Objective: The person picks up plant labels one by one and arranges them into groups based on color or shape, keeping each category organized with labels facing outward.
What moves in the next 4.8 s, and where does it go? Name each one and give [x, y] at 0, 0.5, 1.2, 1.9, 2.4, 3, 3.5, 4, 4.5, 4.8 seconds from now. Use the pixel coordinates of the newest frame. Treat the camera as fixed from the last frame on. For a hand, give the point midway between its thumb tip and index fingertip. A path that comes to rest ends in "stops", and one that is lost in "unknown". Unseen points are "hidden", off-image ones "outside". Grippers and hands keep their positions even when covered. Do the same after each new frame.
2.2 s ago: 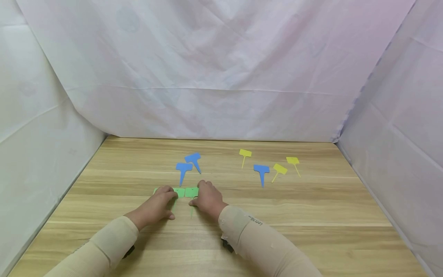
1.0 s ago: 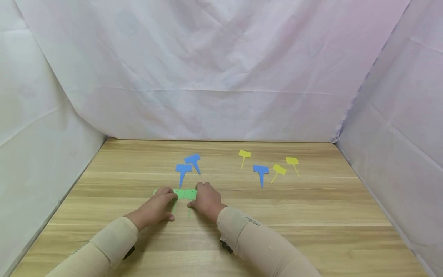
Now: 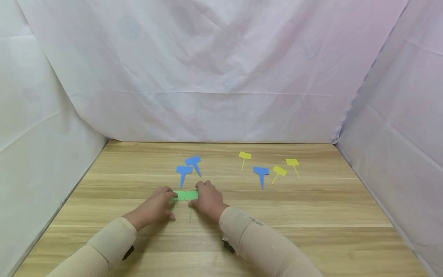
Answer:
left hand: [175, 210] [175, 200] [171, 186] [171, 176] [174, 172] [178, 174] stops
right hand: [192, 198] [195, 198] [193, 203] [190, 209] stops

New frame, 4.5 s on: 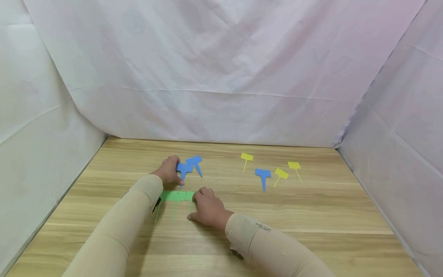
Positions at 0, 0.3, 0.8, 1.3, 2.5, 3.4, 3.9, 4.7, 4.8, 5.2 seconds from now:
blue T-shaped plant label: [184, 170] [184, 169] [184, 169] [183, 168] [185, 163] [196, 171] [200, 178] [208, 190] [208, 191] [210, 195]
left hand: [181, 174] [181, 173] [181, 172] [181, 169] [183, 164] [192, 173] [197, 179] [204, 192] [205, 193] [208, 197]
right hand: [190, 212] [190, 212] [190, 211] [190, 211] [191, 207] [203, 198] [212, 195] [223, 193] stops

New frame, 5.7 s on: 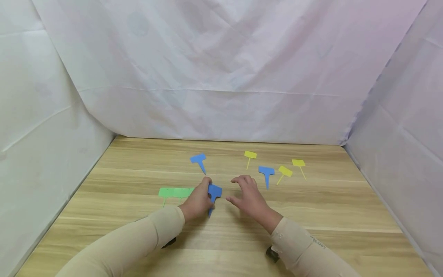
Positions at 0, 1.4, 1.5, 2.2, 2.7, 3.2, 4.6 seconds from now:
left hand: [213, 195] [212, 198] [212, 198] [212, 200] [211, 200] [211, 200] [205, 183]
right hand: [229, 191] [229, 193] [229, 193] [229, 194] [228, 194] [227, 194] [220, 204]

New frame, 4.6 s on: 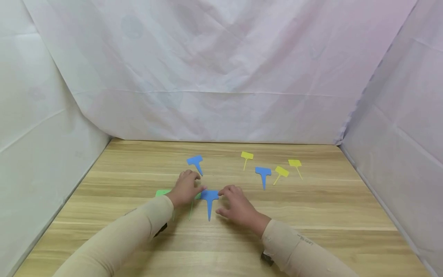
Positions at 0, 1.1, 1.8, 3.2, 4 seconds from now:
left hand: [202, 184] [189, 164] [190, 162] stops
right hand: [217, 205] [207, 210] stops

